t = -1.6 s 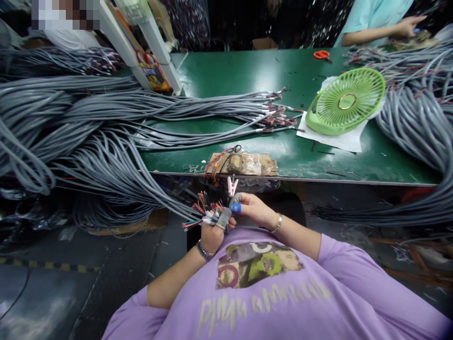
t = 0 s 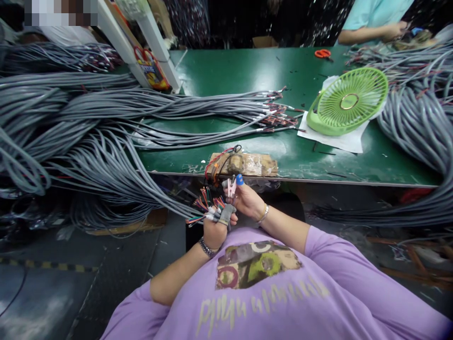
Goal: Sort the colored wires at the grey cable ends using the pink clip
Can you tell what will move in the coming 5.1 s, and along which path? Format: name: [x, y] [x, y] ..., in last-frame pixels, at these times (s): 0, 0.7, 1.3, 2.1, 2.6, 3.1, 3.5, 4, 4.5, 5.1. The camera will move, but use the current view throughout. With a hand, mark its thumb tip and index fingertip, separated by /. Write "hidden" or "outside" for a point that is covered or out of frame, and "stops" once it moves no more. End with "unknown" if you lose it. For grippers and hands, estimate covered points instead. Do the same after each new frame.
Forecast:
bunch of grey cables with colored wire ends: [212, 214] [210, 213] [209, 219] [200, 210] [221, 220] [217, 216] [212, 215] [201, 214] [196, 216] [210, 207]
left hand: [230, 207]/[232, 214] [225, 205]/[227, 209] [225, 211]/[228, 216] [216, 203]/[220, 199] [240, 222]/[240, 220] [235, 216]/[233, 227] [231, 212]/[233, 222] [221, 208]/[224, 212] [218, 208]/[221, 214] [232, 209]/[235, 217]
right hand: [237, 172]/[227, 185] [234, 176]/[228, 186] [240, 175]/[230, 186] [247, 187]/[245, 190] [231, 216]/[232, 211] [230, 208]/[235, 207] [227, 209]/[232, 207] [226, 210]/[231, 209] [236, 204]/[237, 207] [236, 174]/[226, 187]

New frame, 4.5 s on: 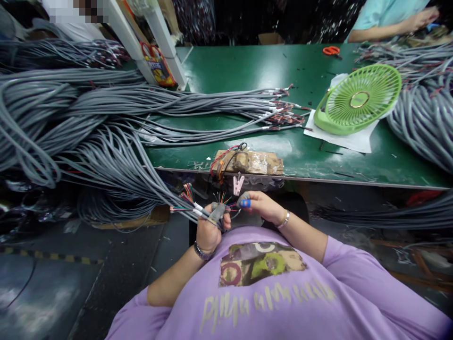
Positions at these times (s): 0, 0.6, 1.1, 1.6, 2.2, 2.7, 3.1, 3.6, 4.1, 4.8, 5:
bunch of grey cables with colored wire ends: [202, 212] [215, 203] [217, 204] [215, 207] [216, 204] [217, 204] [215, 205] [212, 210] [216, 206] [211, 212] [212, 210]
left hand: [223, 205]/[226, 211] [238, 205]/[240, 214] [239, 206]/[240, 215] [238, 206]/[240, 215] [238, 204]/[239, 213] [238, 203]/[239, 213] [238, 204]/[239, 214] [235, 207]/[237, 215] [237, 203]/[239, 214] [234, 206]/[235, 214] [234, 204]/[236, 212]
right hand: [241, 201]/[242, 204] [242, 171]/[232, 184] [245, 170]/[232, 183] [241, 174]/[232, 185] [241, 168]/[233, 182] [241, 168]/[234, 182] [244, 168]/[230, 183] [241, 175]/[233, 182] [241, 170]/[232, 180] [240, 175]/[232, 183] [240, 172]/[233, 183]

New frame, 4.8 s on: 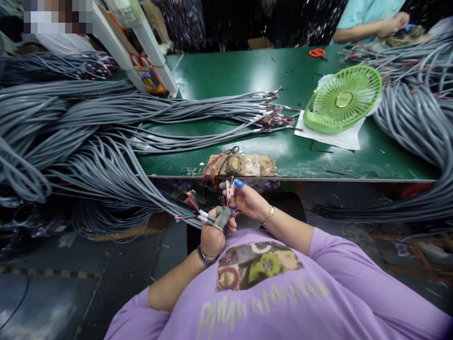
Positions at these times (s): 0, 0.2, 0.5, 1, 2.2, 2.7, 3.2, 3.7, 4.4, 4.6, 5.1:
bunch of grey cables with colored wire ends: [205, 217] [207, 215] [209, 213] [210, 214] [207, 220] [206, 214] [209, 211] [206, 215] [221, 218] [211, 222] [209, 212]
left hand: [228, 210]/[230, 218] [228, 208]/[231, 216] [230, 208]/[233, 219] [231, 210]/[234, 219] [229, 213]/[231, 222] [228, 209]/[230, 217] [230, 207]/[233, 218] [228, 209]/[232, 219] [241, 218]/[239, 232] [232, 216]/[236, 225] [229, 206]/[234, 212]
right hand: [234, 179]/[226, 187] [233, 175]/[227, 187] [232, 175]/[226, 186] [232, 175]/[226, 186] [236, 180]/[227, 192] [234, 178]/[227, 191] [235, 172]/[227, 185] [240, 173]/[227, 186] [232, 211]/[232, 212] [236, 199]/[232, 206] [238, 176]/[230, 192]

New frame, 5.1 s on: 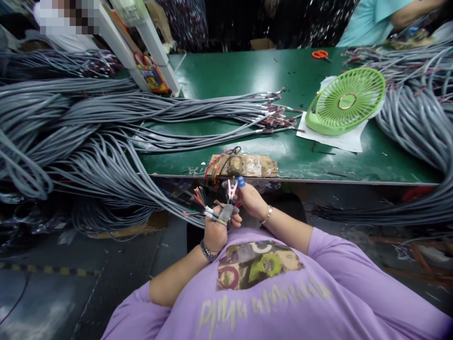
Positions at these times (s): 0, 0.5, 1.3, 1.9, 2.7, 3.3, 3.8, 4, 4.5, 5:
bunch of grey cables with colored wire ends: [210, 212] [214, 213] [209, 220] [209, 214] [217, 219] [208, 217] [211, 211] [213, 212] [218, 218] [211, 214]
left hand: [230, 206]/[235, 213] [233, 206]/[238, 214] [227, 210]/[232, 216] [228, 205]/[233, 211] [235, 215]/[236, 224] [228, 210]/[233, 216] [230, 204]/[233, 210] [231, 205]/[235, 211] [236, 213]/[237, 221] [230, 208]/[233, 216]
right hand: [240, 176]/[231, 193] [238, 172]/[228, 186] [241, 186]/[235, 201] [235, 175]/[227, 187] [234, 204]/[237, 205] [238, 178]/[231, 193] [237, 172]/[228, 186] [237, 172]/[228, 185] [235, 206]/[237, 206] [234, 201]/[234, 204]

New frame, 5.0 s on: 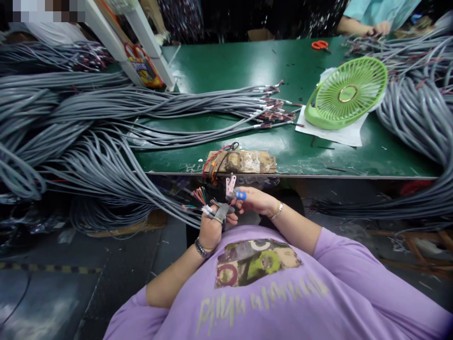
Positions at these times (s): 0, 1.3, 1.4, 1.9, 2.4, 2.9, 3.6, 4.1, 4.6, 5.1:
bunch of grey cables with colored wire ends: [209, 211] [204, 215] [204, 215] [200, 214] [207, 205] [210, 204] [205, 208] [207, 205] [205, 212] [207, 210]
right hand: [232, 198]/[232, 200] [224, 203]/[225, 202] [223, 203]/[226, 202] [237, 178]/[232, 190] [231, 175]/[224, 186] [230, 175]/[226, 183] stops

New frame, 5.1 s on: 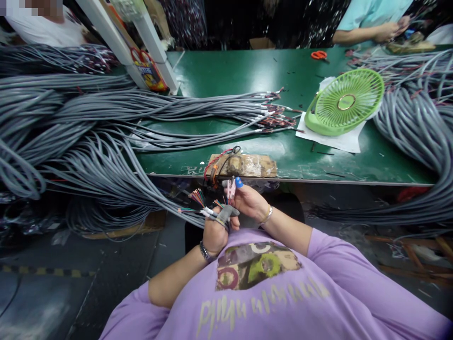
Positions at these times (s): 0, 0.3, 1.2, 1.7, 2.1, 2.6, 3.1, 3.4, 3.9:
bunch of grey cables with colored wire ends: [208, 212] [208, 213] [207, 216] [206, 219] [205, 216] [220, 217] stops
left hand: [229, 207]/[235, 215] [230, 207]/[235, 215] [228, 207]/[233, 213] [227, 210]/[232, 217] [222, 206]/[230, 207] [239, 218]/[234, 226] [234, 214]/[239, 218] [233, 211]/[235, 222] [236, 214]/[237, 226]
right hand: [234, 176]/[227, 186] [236, 176]/[227, 186] [235, 176]/[227, 188] [242, 175]/[230, 186] [248, 183]/[243, 191] [230, 219]/[232, 214] [235, 211]/[237, 209] [236, 207]/[239, 203] [228, 210]/[232, 207]

